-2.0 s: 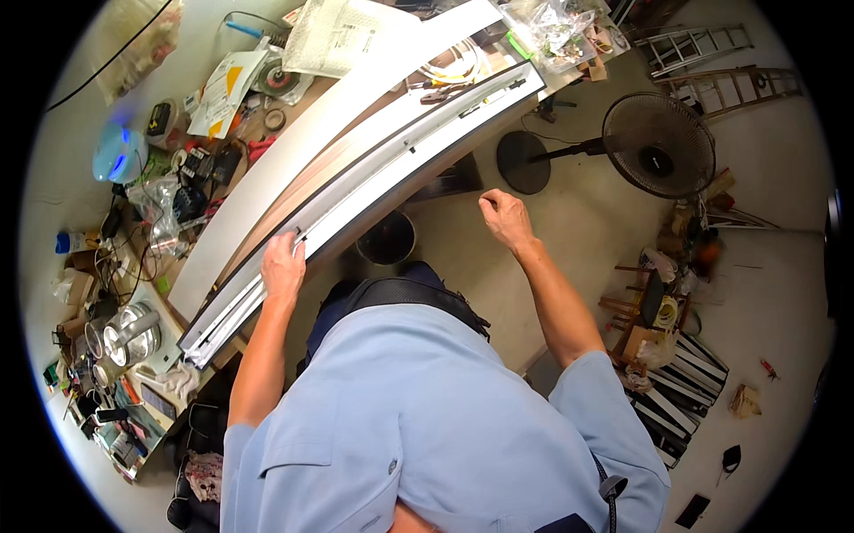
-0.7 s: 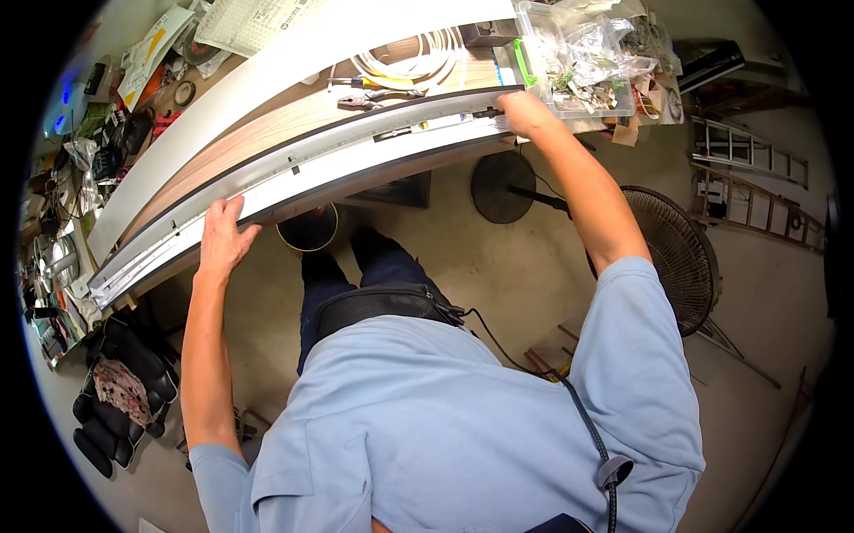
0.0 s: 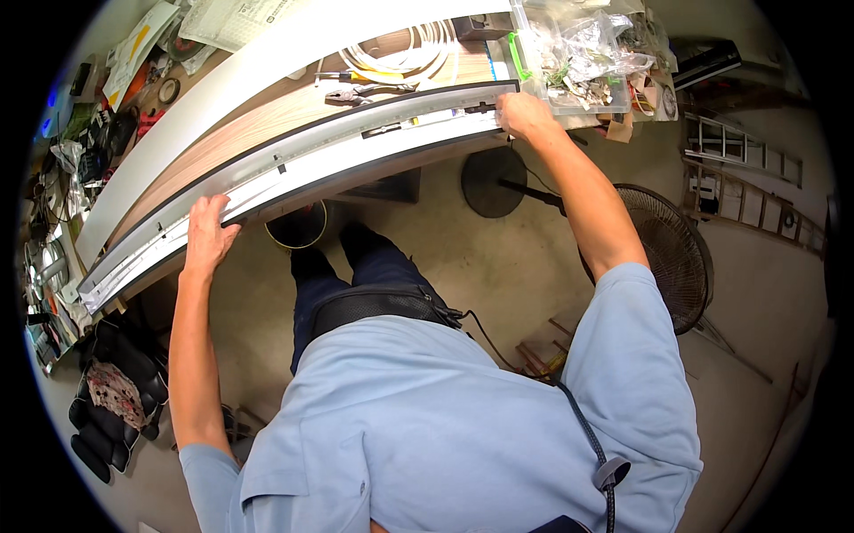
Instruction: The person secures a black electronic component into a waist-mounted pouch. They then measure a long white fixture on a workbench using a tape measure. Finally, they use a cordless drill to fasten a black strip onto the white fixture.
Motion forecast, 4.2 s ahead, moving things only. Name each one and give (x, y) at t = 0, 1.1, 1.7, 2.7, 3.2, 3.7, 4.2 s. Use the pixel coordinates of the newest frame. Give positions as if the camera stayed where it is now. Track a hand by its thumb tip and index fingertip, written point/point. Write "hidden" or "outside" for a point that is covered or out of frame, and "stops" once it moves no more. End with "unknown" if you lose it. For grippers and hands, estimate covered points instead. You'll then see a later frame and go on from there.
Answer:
bunch of long white LED strips: (247, 195) (249, 186) (243, 188) (250, 189) (224, 204) (171, 234) (170, 232)
left hand: (232, 228)/(225, 201) (239, 206)/(229, 199) (239, 200)/(237, 200) (246, 195)/(245, 193) (210, 218)/(211, 208) (161, 247)/(160, 243) (164, 243)/(160, 240)
right hand: (508, 114)/(505, 112) (490, 118)/(505, 113) (456, 127)/(488, 121) (294, 167)/(321, 158) (243, 198)/(259, 186) (175, 234)/(197, 218) (174, 227)/(197, 218)

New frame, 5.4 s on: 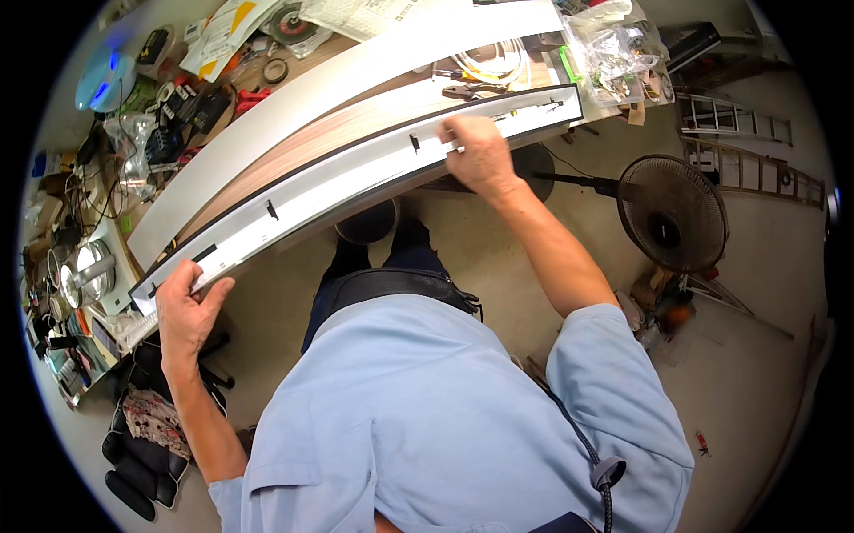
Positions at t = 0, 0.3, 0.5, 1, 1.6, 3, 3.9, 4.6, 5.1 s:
bunch of long white LED strips: (327, 204) (410, 238) (404, 234) (447, 215) (432, 235) (417, 437) outside outside outside
left hand: (231, 281)/(200, 288) (322, 331)/(305, 298) (394, 286)/(380, 273) (418, 274)/(414, 300) (432, 289)/(420, 304) (426, 441)/(421, 445) (484, 526)/(486, 531) outside outside
right hand: (452, 139)/(449, 137) (470, 158)/(490, 168) (410, 211)/(422, 210) (552, 122)/(528, 126) (539, 111)/(533, 105) (406, 435)/(399, 427) outside outside outside

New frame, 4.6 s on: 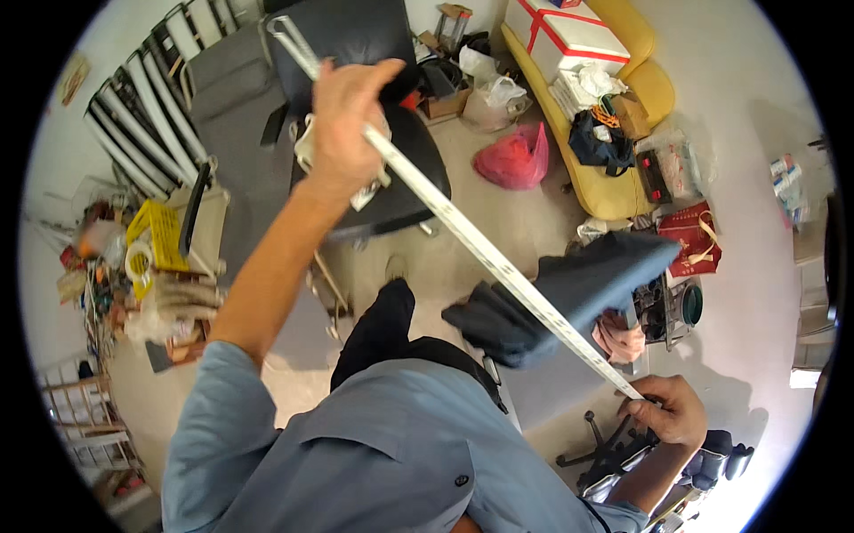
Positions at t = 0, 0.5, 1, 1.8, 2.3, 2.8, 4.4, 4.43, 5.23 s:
bunch of long white LED strips: (487, 253) (589, 84) (551, 72) (501, 48) (463, 27) (453, 22) hidden hidden hidden
left hand: (370, 100)/(393, 68) (524, 29)/(517, 53) (518, 55)/(524, 59) (453, 40)/(456, 45) (413, 25)/(419, 25) (399, 23)/(394, 24) (465, 152)/(469, 166) (465, 173)/(470, 187) (432, 331)/(441, 329)
right hand: (632, 410)/(624, 395) (674, 214)/(662, 217) (621, 108)/(617, 112) (566, 57)/(565, 59) (571, 37)/(571, 40) (546, 26)/(544, 28) (523, 93)/(523, 95) (519, 90)/(519, 93) (424, 141)/(433, 141)

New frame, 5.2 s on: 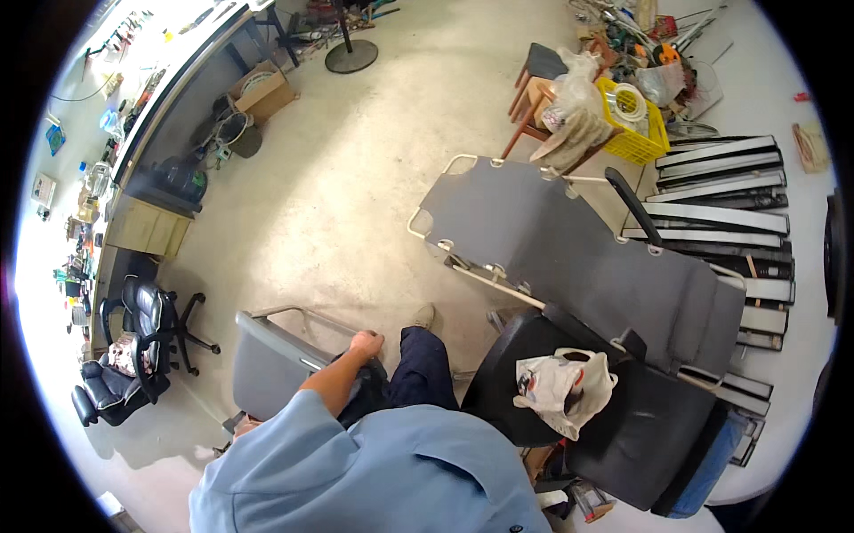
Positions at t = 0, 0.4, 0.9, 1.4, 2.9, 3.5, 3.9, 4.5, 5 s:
left hand: (381, 337)/(378, 341) (366, 327)/(367, 326) (306, 305)/(311, 313) (277, 153)/(288, 161) (229, 67)/(232, 72) (205, 77)/(206, 82) (220, 86)/(221, 90) (265, 107)/(254, 128) (246, 124)/(237, 144)
right hand: (522, 447)/(517, 451) (504, 334)/(500, 334) (433, 196)/(431, 212) (354, 107)/(361, 127) (283, 32)/(282, 34) (263, 45)/(262, 47) (273, 43)/(279, 45) (253, 89)/(257, 88) (247, 96)/(251, 95)

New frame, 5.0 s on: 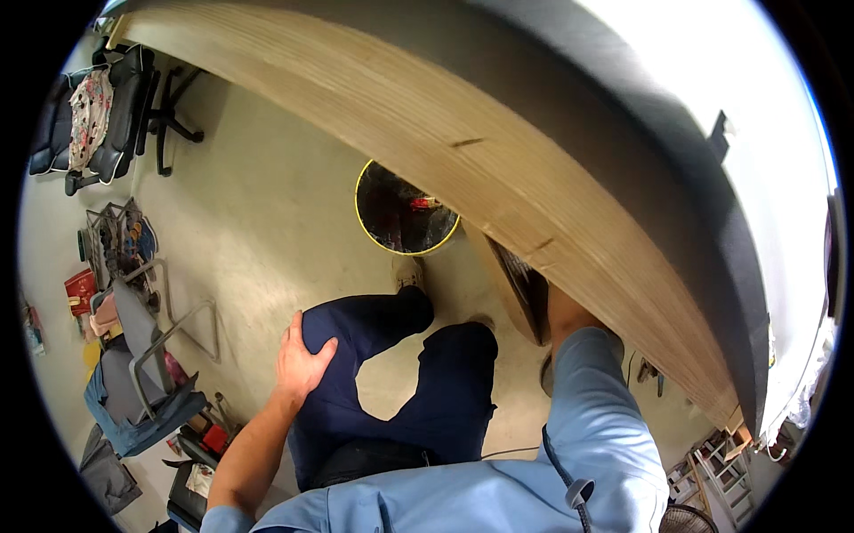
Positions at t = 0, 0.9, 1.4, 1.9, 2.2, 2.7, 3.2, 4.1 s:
long black light fixture housing with white interior: (721, 93) (721, 93) (721, 93) (721, 93) (721, 93) (721, 93) (721, 93) (440, 68)
flexible white LED strip with red backing: hidden outside hidden hidden hidden hidden hidden (140, 36)
left hand: (333, 344)/(296, 313) (530, 518)/(546, 513) unknown
right hand: (555, 190)/(561, 194) outside unknown

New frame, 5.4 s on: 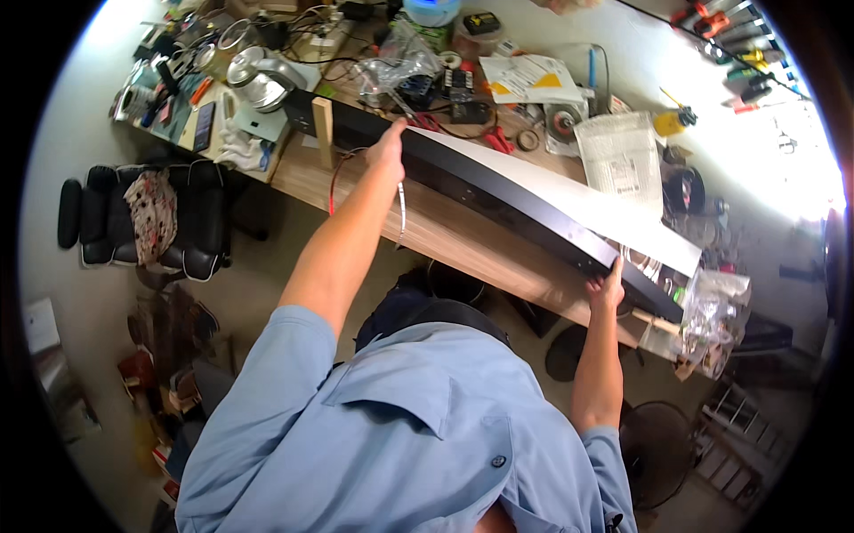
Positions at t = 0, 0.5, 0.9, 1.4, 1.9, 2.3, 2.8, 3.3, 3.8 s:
long black light fixture housing with white interior: (500, 200) (476, 187) stops
flexible white LED strip with red backing: (402, 207) (350, 166) (311, 229) (294, 306) (344, 251) (397, 294) (368, 288) (368, 278) (370, 286)
red and black cordless drill: (163, 99) (163, 99) (163, 99) (163, 99) (163, 99) (163, 99) (168, 94) (139, 93) (119, 168)
left hand: (404, 121)/(392, 143) (388, 148)/(391, 172) (327, 236)/(343, 228) (282, 293)/(299, 289) (183, 159)/(186, 159) (161, 118)/(157, 114) (165, 116)/(160, 114) (142, 112)/(140, 113) (148, 186)/(151, 173)
right hand: (619, 257)/(606, 275) (581, 302)/(570, 304) (454, 303)/(459, 293) (313, 335)/(321, 330) (346, 298)/(359, 305) (397, 342)/(402, 351) (355, 330)/(363, 341) (362, 309)/(372, 316) (370, 338)/(370, 330)

